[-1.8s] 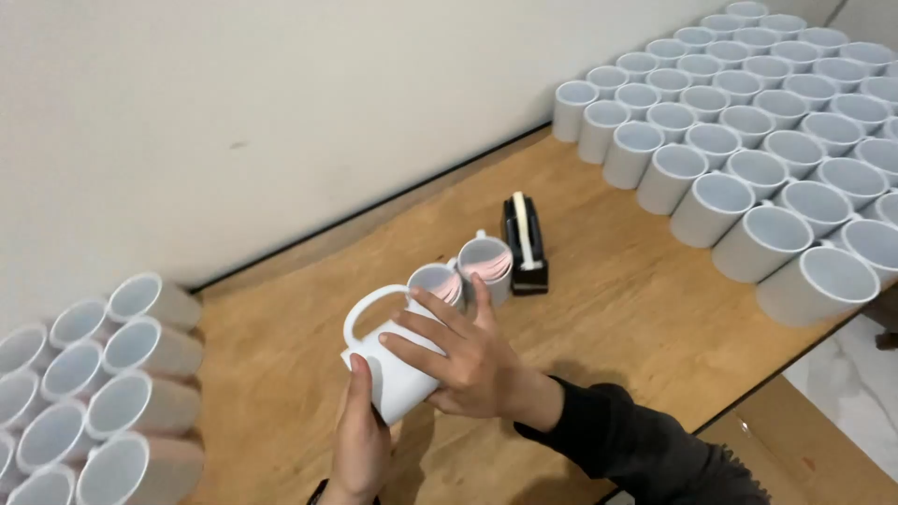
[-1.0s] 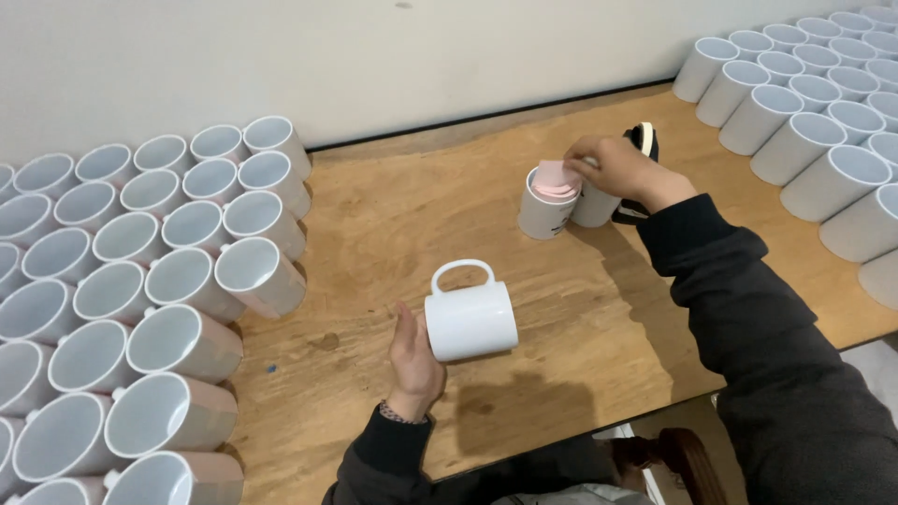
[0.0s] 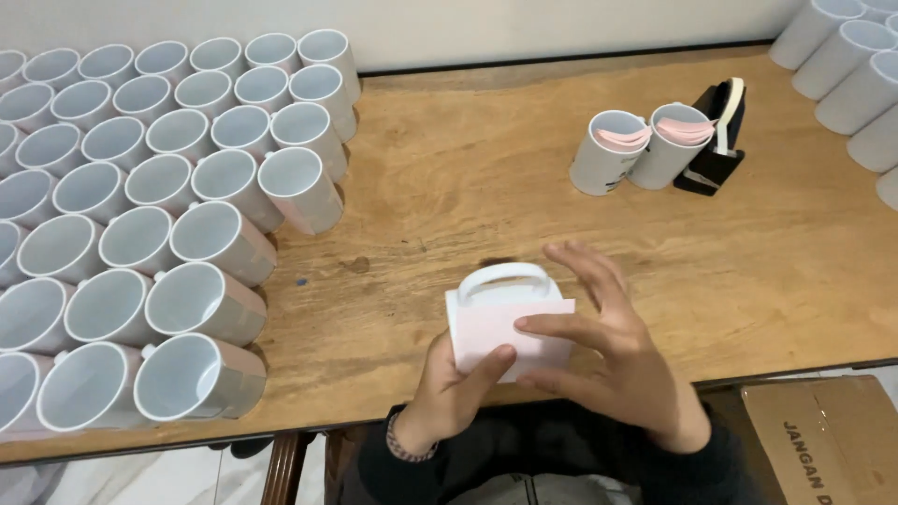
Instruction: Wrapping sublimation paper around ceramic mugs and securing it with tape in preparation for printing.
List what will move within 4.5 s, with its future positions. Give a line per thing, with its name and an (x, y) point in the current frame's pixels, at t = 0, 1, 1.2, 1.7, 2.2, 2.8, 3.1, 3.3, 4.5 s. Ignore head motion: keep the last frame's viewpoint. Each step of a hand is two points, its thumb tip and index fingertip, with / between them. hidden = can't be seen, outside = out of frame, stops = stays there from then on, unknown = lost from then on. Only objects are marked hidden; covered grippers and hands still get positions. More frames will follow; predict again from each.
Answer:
white ceramic mug: (502, 325) (547, 362) (547, 355) (528, 358) (517, 354) (514, 355) (514, 357) (514, 357) (485, 355)
pink sublimation paper sheet: (511, 337) (550, 379) (549, 370) (528, 377) (518, 372) (514, 373) (514, 375) (514, 375) (487, 377)
left hand: (507, 350)/(514, 309) (553, 404)/(554, 345) (543, 384)/(550, 360) (525, 387)/(535, 357) (508, 384)/(513, 358) (508, 371)/(517, 354) (508, 372)/(516, 355) (508, 371)/(516, 356) (493, 361)/(479, 333)
right hand: (523, 376)/(519, 327) (563, 414)/(578, 359) (561, 412)/(584, 355) (559, 417)/(572, 354) (547, 405)/(552, 348) (547, 405)/(542, 348) (545, 408)/(541, 351) (546, 408)/(542, 351) (744, 152)/(747, 149)

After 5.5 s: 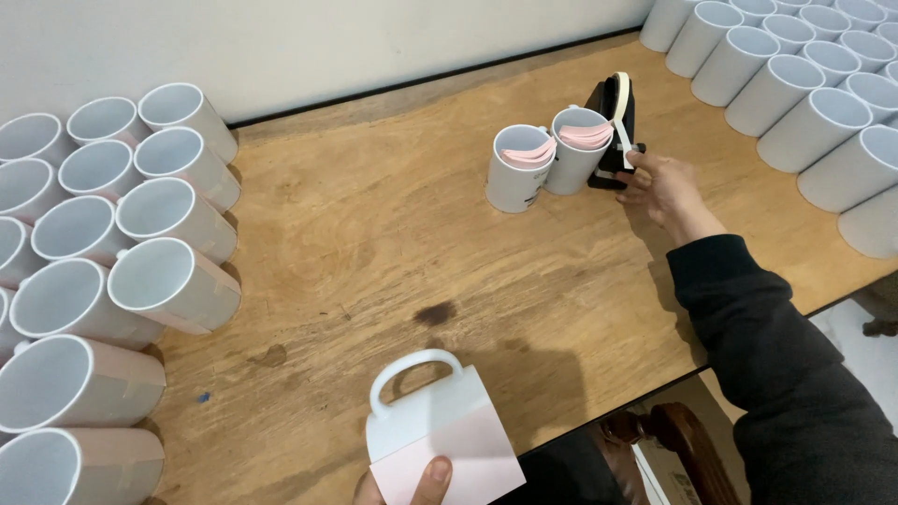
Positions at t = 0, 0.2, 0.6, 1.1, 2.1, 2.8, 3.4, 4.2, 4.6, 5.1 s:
white ceramic mug: (438, 438) (449, 440) (460, 460) (468, 478) (477, 484) (492, 492) (481, 481) (482, 449) stops
pink sublimation paper sheet: (448, 462) (457, 466) (470, 484) outside outside outside outside (483, 457) stops
small piece of yellowish tape: hidden (626, 162) (619, 191) (511, 495) (503, 480) (492, 478) (482, 476) (472, 399) (469, 410) (473, 406)
left hand: (448, 459)/(434, 431) (452, 468)/(435, 453) (471, 483)/(456, 454) outside/(477, 477) outside/(466, 473) outside/(501, 499) outside/(469, 464) (496, 502)/(446, 432) outside/(449, 445) (506, 503)/(451, 440)
right hand: (628, 153)/(638, 158) (626, 155)/(627, 169) (624, 186)/(620, 194) (525, 504)/outside (509, 495)/(524, 453) outside/(498, 496) outside/(514, 471) outside/(531, 405) outside/(527, 404) (552, 500)/(525, 402)

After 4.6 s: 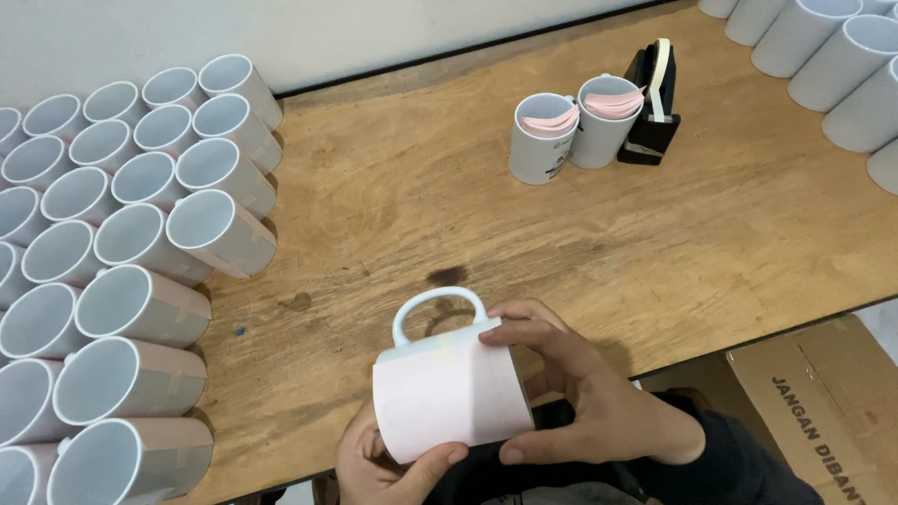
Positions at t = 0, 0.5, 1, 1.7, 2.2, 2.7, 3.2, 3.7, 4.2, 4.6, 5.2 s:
white ceramic mug: (452, 390) (452, 387) (447, 370) (443, 376) (444, 374) (436, 365) (449, 358) (463, 366) (458, 364) (458, 369) (445, 368)
pink sublimation paper sheet: (452, 398) (453, 396) (447, 373) (443, 379) (444, 376) (436, 367) (449, 358) (463, 366) (458, 364) (458, 369) (445, 368)
small piece of yellowish tape: (443, 352) (449, 349) (438, 322) (436, 330) (437, 330) (429, 318) (442, 318) (456, 317) (452, 317) (450, 322) (431, 321)
small piece of yellowish tape: hidden hidden hidden hidden hidden hidden hidden hidden hidden (652, 135) (636, 200)
left hand: (466, 444)/(432, 388) (474, 441)/(433, 382) (447, 418)/(422, 371) (435, 427)/(413, 378) (445, 424)/(412, 377) (437, 412)/(404, 372) (450, 403)/(417, 356) (462, 411)/(433, 364) (457, 406)/(434, 360) (457, 412)/(438, 367) (444, 416)/(432, 377)
right hand: (507, 457)/(487, 344) (503, 433)/(488, 344) (489, 420)/(475, 320) (498, 418)/(478, 323) (500, 422)/(477, 316) (495, 392)/(498, 278) (529, 277)/(542, 226) (659, 111)/(668, 122) (661, 115)/(671, 119) (655, 127)/(648, 140) (638, 204)/(632, 221)

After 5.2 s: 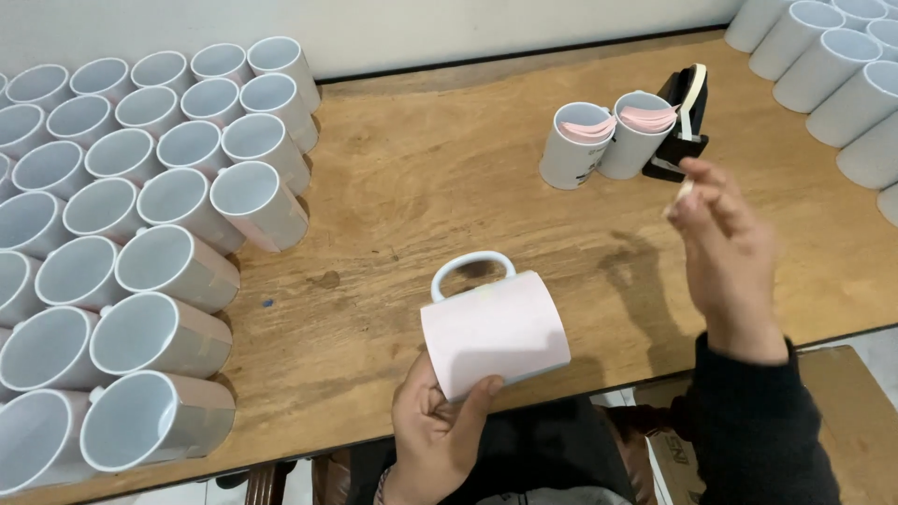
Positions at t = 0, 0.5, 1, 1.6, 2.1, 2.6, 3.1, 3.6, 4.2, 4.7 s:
white ceramic mug: (494, 334) (489, 332) (486, 344) (476, 336) (491, 345) (507, 359) (501, 364) (496, 338) (459, 257) (460, 272)
pink sublimation paper sheet: (494, 334) (495, 340) (500, 355) (476, 335) (491, 345) (507, 370) (501, 378) (496, 330) hidden hidden
small piece of yellowish tape: (484, 289) (479, 297) (490, 315) (492, 307) (494, 301) (514, 328) (508, 338) hidden hidden hidden
small piece of yellowish tape: (681, 196) (527, 384) (513, 376) (496, 366) hidden hidden hidden (499, 366) hidden hidden
left hand: (494, 377)/(479, 343) (502, 389)/(486, 366) (508, 400)/(488, 376) (477, 380)/(462, 346) (477, 384)/(472, 346) (500, 407)/(482, 398) (488, 418)/(462, 407) (450, 416)/(462, 317) (395, 256)/(431, 235) (399, 278)/(431, 255)
right hand: (683, 200)/(675, 215) (534, 387)/(528, 386) (532, 385)/(530, 393) (508, 378)/(556, 370) (513, 407)/(537, 362) (558, 425)/(573, 332) (552, 425)/(569, 341) (539, 398)/(590, 293) (652, 101)/(649, 93) (644, 102)/(646, 114)

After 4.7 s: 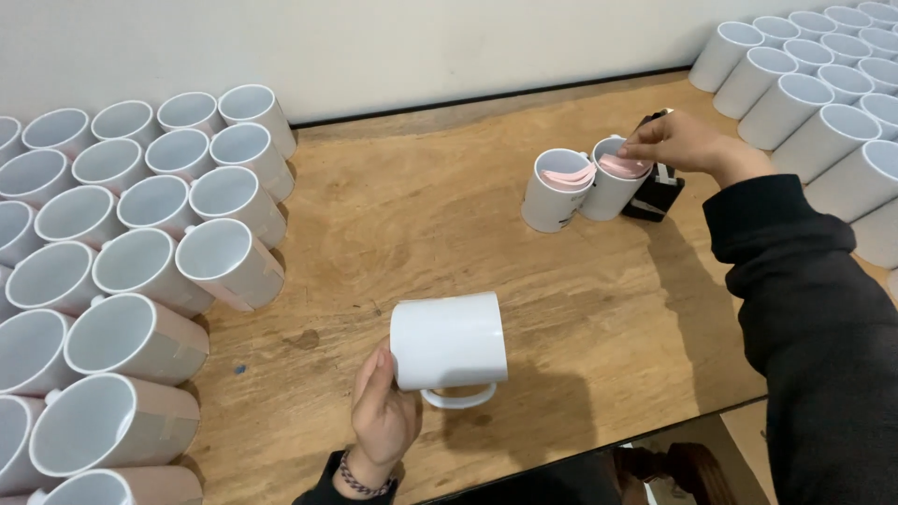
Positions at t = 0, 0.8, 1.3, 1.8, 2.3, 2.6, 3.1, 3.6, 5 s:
right hand: (622, 152)/(625, 163) (619, 150)/(623, 166) (620, 144)/(623, 152) (624, 151)/(619, 141) (621, 156)/(626, 160) (618, 155)/(625, 161) (607, 160)/(622, 163) (609, 161)/(625, 159) (630, 151)/(635, 161)

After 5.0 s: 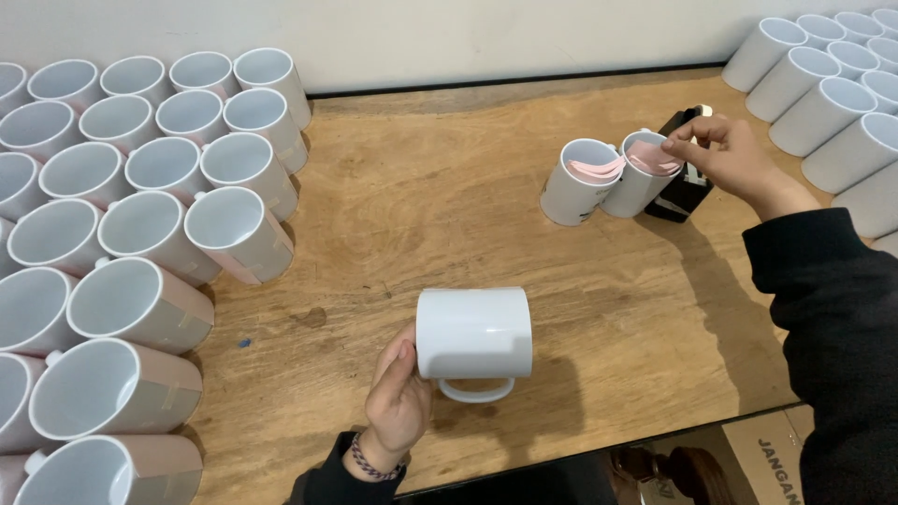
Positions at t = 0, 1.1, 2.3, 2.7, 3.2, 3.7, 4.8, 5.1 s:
white ceramic mug: (474, 334) (474, 335) (505, 354) (472, 328) (490, 336) (492, 334) (477, 344) (477, 344)
pink sublimation paper sheet: (650, 154) (649, 154) (542, 374) (474, 314) (490, 331) (492, 339) (481, 352) (481, 351)
left hand: (406, 341)/(448, 311) (404, 345)/(447, 321) (483, 379)/(499, 349) (452, 351)/(460, 309) (477, 355)/(477, 313) (482, 354)/(483, 315) (454, 326)/(472, 321) (451, 325)/(468, 323)
right hand: (665, 143)/(669, 155) (668, 150)/(669, 157) (504, 355)/(497, 356) (506, 353)/(492, 301) (511, 374)/(504, 317) (529, 369)/(524, 305) (516, 381)/(509, 315) (516, 386)/(510, 314)

